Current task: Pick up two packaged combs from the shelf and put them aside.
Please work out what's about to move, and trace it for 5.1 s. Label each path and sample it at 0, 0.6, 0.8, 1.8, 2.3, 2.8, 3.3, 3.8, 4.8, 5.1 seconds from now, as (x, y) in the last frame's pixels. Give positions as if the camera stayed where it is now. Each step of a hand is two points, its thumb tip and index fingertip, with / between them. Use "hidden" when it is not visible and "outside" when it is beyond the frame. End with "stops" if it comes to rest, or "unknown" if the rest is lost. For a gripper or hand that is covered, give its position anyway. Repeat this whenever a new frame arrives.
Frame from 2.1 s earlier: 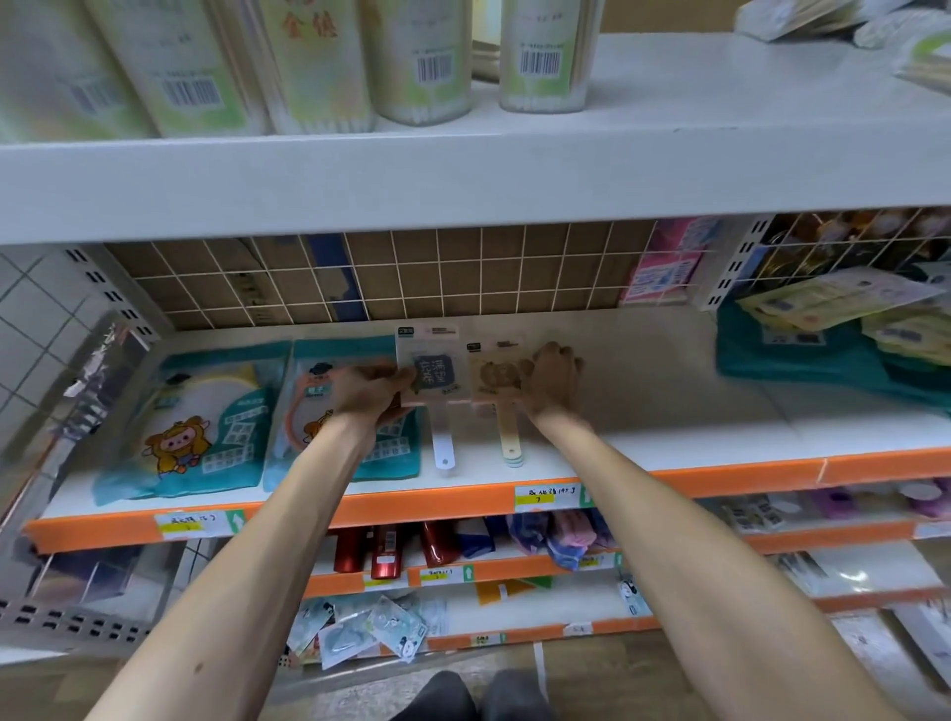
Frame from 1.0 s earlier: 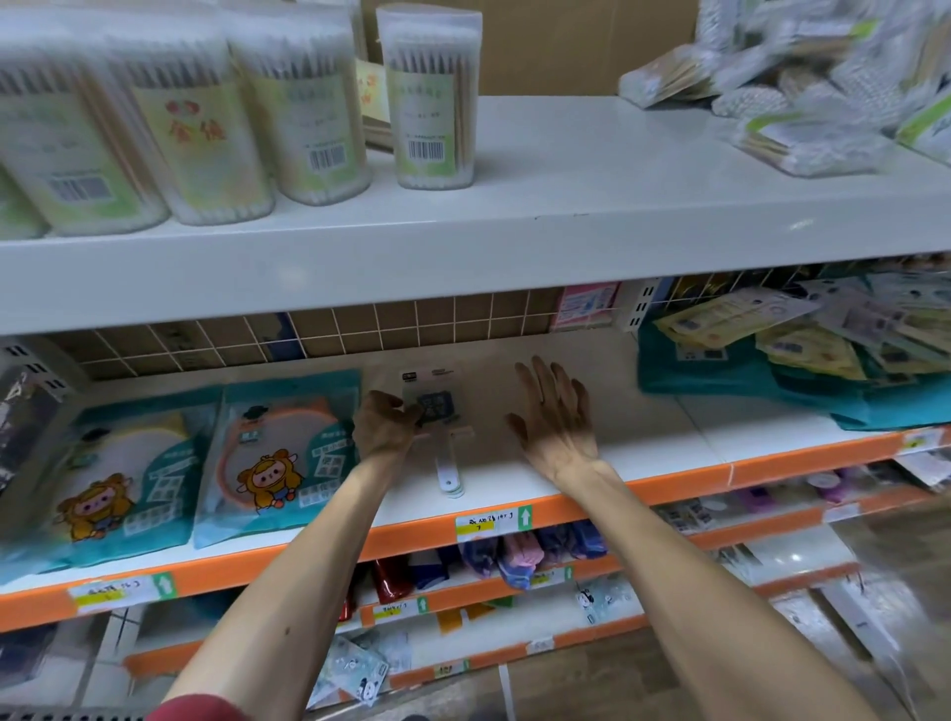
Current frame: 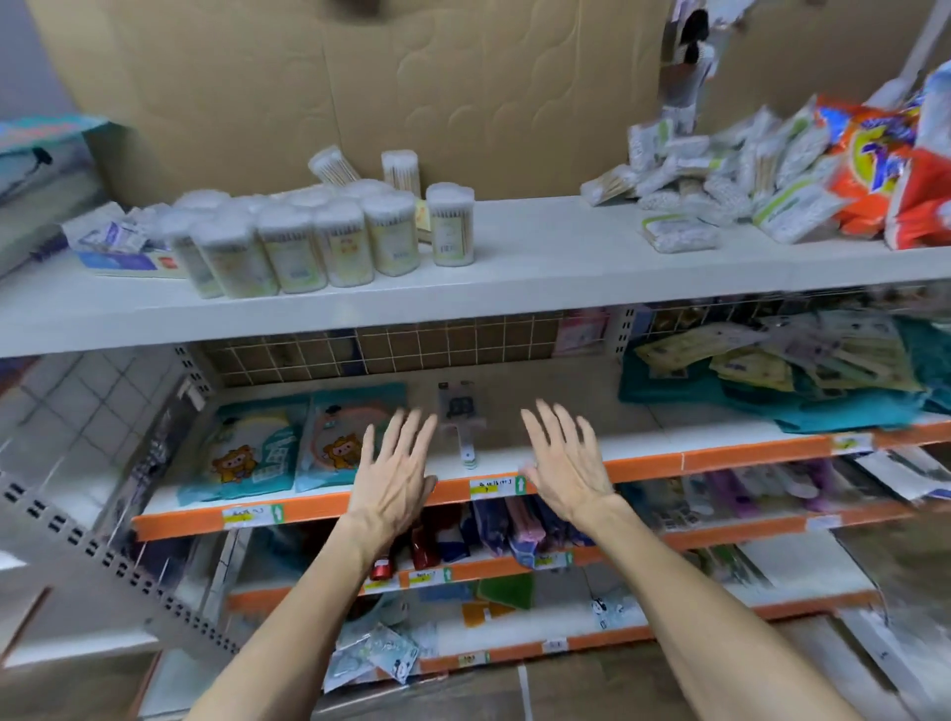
packaged green comb: hidden hidden hidden (840, 342) (840, 342) (840, 342) (825, 351) (811, 359) (872, 347) (860, 355)
packaged beige comb: hidden hidden hidden (837, 338) (837, 338) (837, 338) (839, 340) (843, 344) (883, 350) (885, 349)
left hand: (433, 481)/(427, 418) (666, 541)/(682, 462) (796, 530)/(825, 454) (908, 377)/(891, 340) (855, 355)/(828, 325) (822, 361)/(783, 365) unknown
right hand: (526, 477)/(536, 419) (775, 569)/(806, 498) (918, 568)/outside outside outside/(946, 342) (872, 353)/(864, 334) (864, 358)/(851, 345) (843, 356)/(845, 335) (902, 341)/(903, 351) (905, 343)/(907, 351)

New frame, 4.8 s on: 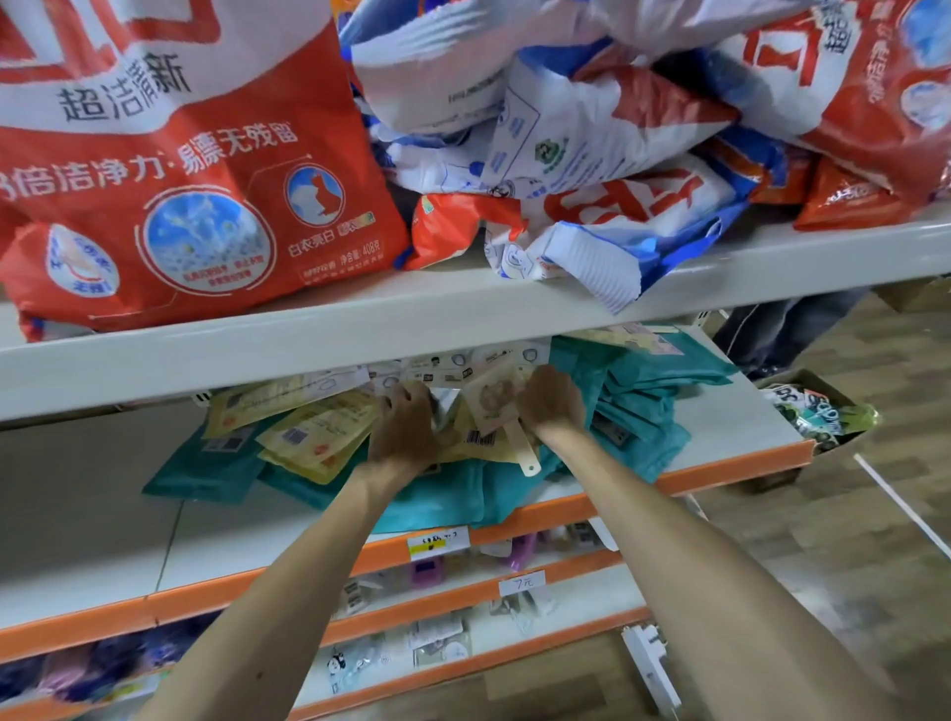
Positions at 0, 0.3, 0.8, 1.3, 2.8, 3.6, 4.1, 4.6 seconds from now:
packaged green comb: (440, 410) (433, 419) (410, 418) (300, 464) outside outside outside outside
packaged beige comb: (498, 398) (499, 399) (507, 393) (441, 417) outside outside outside outside
left hand: (459, 426)/(425, 403) (438, 432)/(398, 402) (403, 407)/(396, 402) (281, 463)/(273, 456) outside outside outside outside
right hand: (528, 384)/(530, 397) (529, 386)/(532, 397) (541, 385)/(542, 401) (475, 399)/(480, 417) outside outside outside outside

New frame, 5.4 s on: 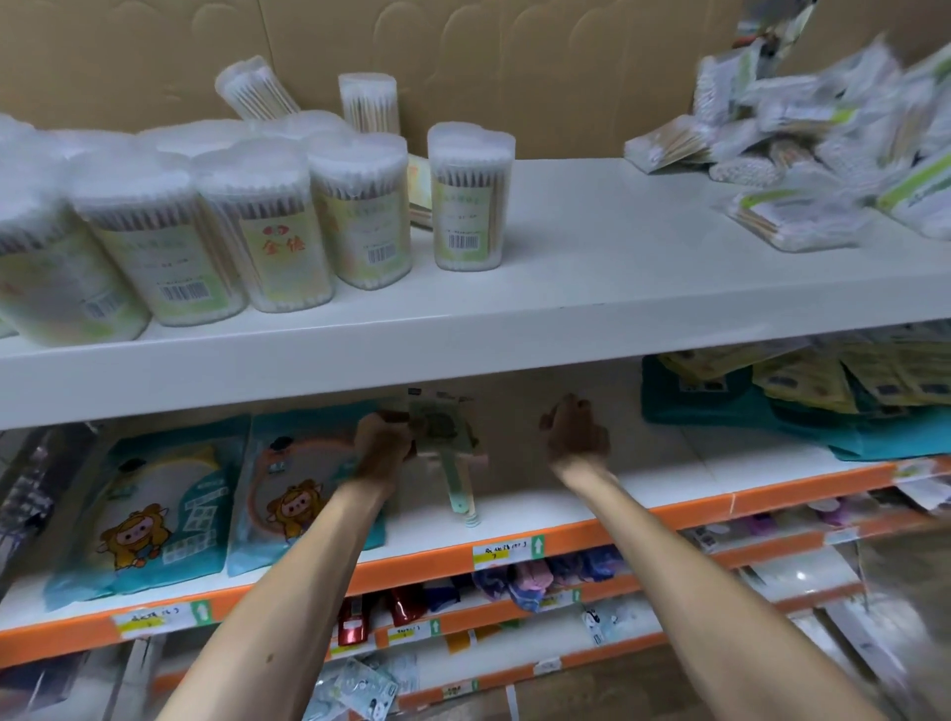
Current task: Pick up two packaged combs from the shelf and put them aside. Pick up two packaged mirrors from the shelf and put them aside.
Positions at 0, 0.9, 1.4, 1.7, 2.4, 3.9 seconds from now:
left hand: (420, 425)/(418, 424) (434, 427)/(423, 430) (405, 426)/(385, 371) (413, 499)/(401, 421) outside/(780, 649) outside
right hand: (549, 415)/(560, 413) (569, 431)/(575, 431) (550, 430)/(556, 398) (526, 472)/(534, 411) outside outside

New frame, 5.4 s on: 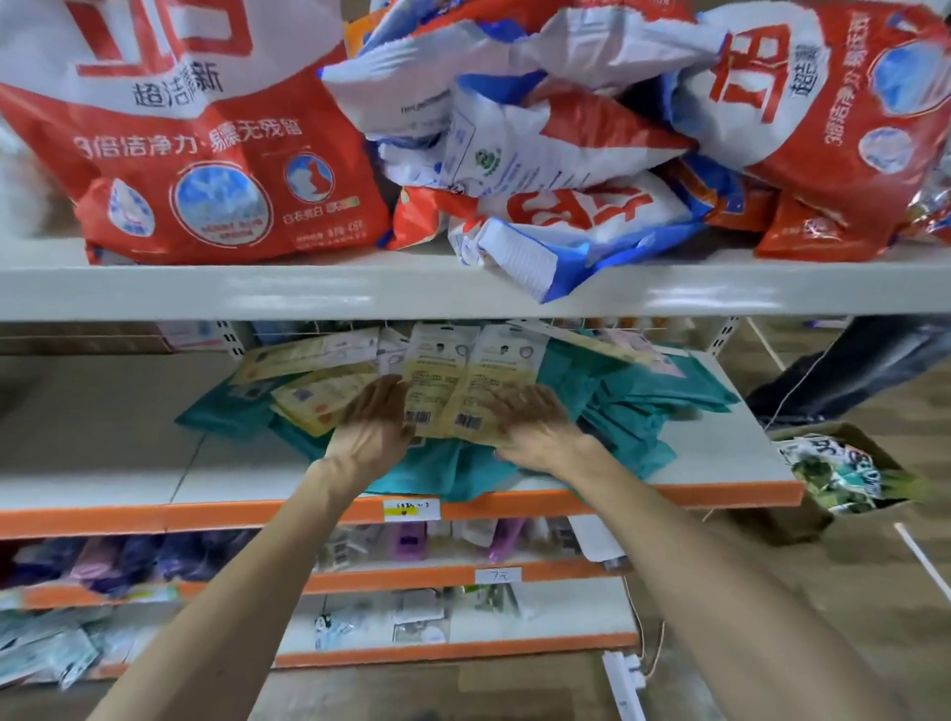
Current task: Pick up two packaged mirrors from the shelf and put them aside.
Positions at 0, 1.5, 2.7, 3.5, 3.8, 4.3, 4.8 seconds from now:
mirror in yellow package: (431, 379) (443, 387) (438, 416) (444, 424) (416, 418) (302, 583) outside
mirror in yellow package: (495, 382) (523, 385) (519, 396) (527, 415) (545, 415) (482, 543) outside
left hand: (406, 429)/(402, 387) (435, 400)/(399, 375) (453, 397)/(427, 406) (438, 384)/(431, 388) (395, 360)/(393, 375) (266, 549)/(248, 571) outside
right hand: (494, 452)/(486, 395) (555, 366)/(565, 368) (542, 375)/(555, 360) (535, 375)/(541, 382) (560, 381)/(568, 385) (515, 529)/(539, 547) (26, 718)/outside

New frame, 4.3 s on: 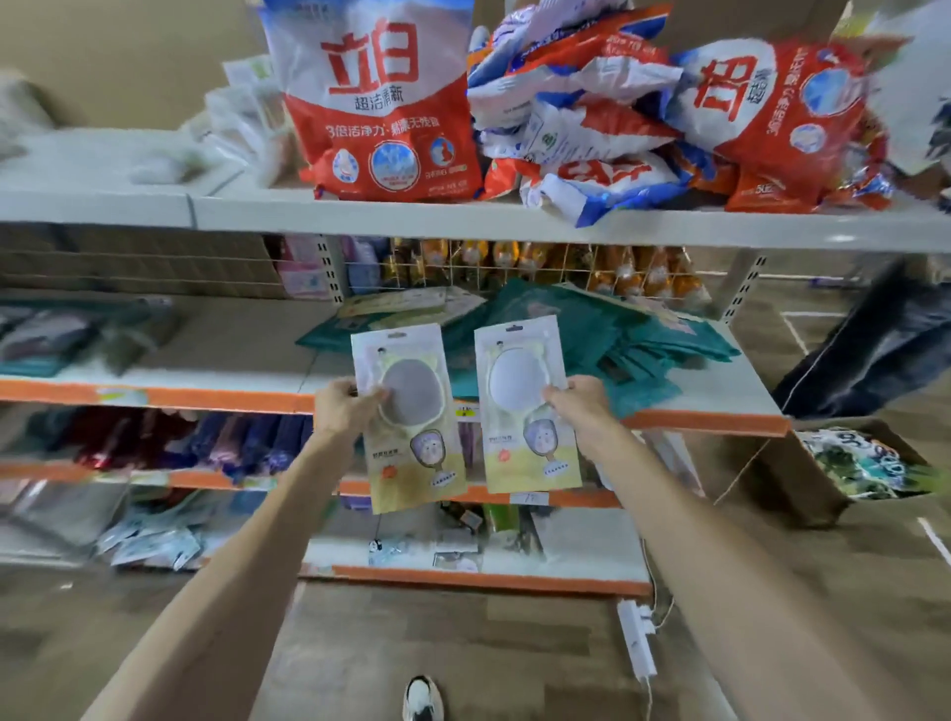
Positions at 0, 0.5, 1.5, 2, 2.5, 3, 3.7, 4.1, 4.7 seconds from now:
mirror in yellow package: (409, 418) (82, 559) outside outside (9, 336) (69, 327) (115, 322) (129, 323) (215, 346)
mirror in yellow package: (526, 404) (252, 458) outside outside (103, 338) (178, 332) (219, 350) (172, 342) hidden
left hand: (390, 389)/(380, 401) (11, 551)/(12, 554) outside outside outside (50, 297)/(36, 301) (89, 294)/(95, 293) (114, 287)/(113, 286) (90, 287)/(98, 286)
right hand: (549, 396)/(565, 400) (278, 441)/(286, 445) outside outside (115, 328)/(121, 329) (191, 315)/(194, 320) (230, 335)/(243, 344) (164, 281)/(170, 309) (223, 318)/(226, 326)

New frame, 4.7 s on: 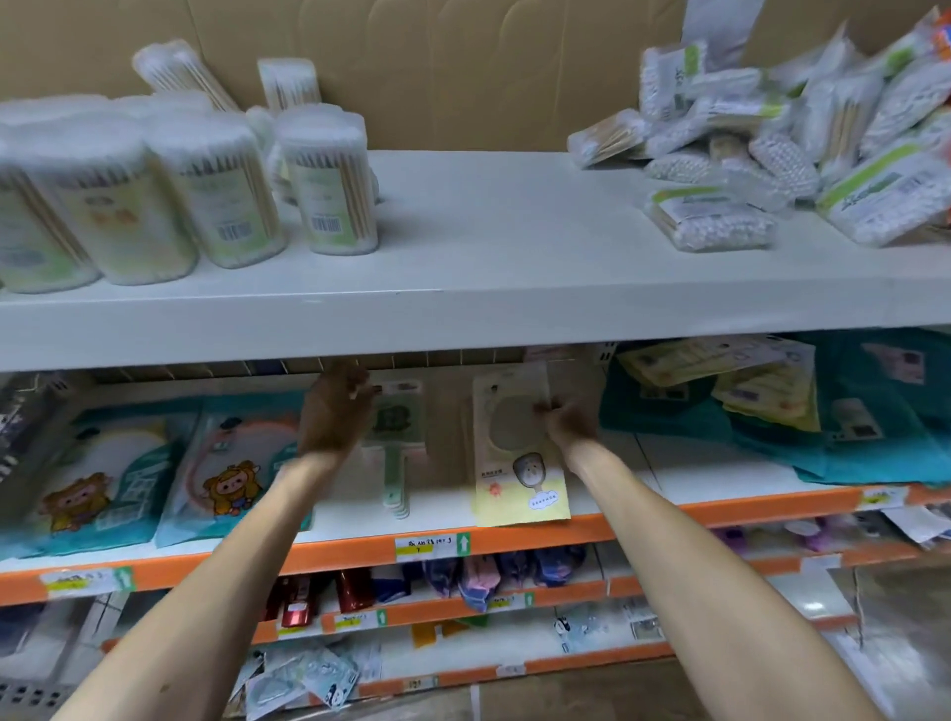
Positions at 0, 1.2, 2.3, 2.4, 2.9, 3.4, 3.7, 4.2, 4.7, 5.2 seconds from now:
mirror in teal package: (899, 379) (899, 379) (899, 379) (899, 379) (899, 379) (899, 379) (899, 379) (902, 369) (927, 403) (905, 410)
left hand: (366, 385)/(368, 381) (467, 428)/(458, 372) outside outside outside outside outside (934, 423)/(915, 389) (911, 430)/(895, 403) (912, 431)/(889, 404)
right hand: (531, 403)/(531, 413) (521, 434)/(521, 369) outside outside outside outside outside outside outside outside

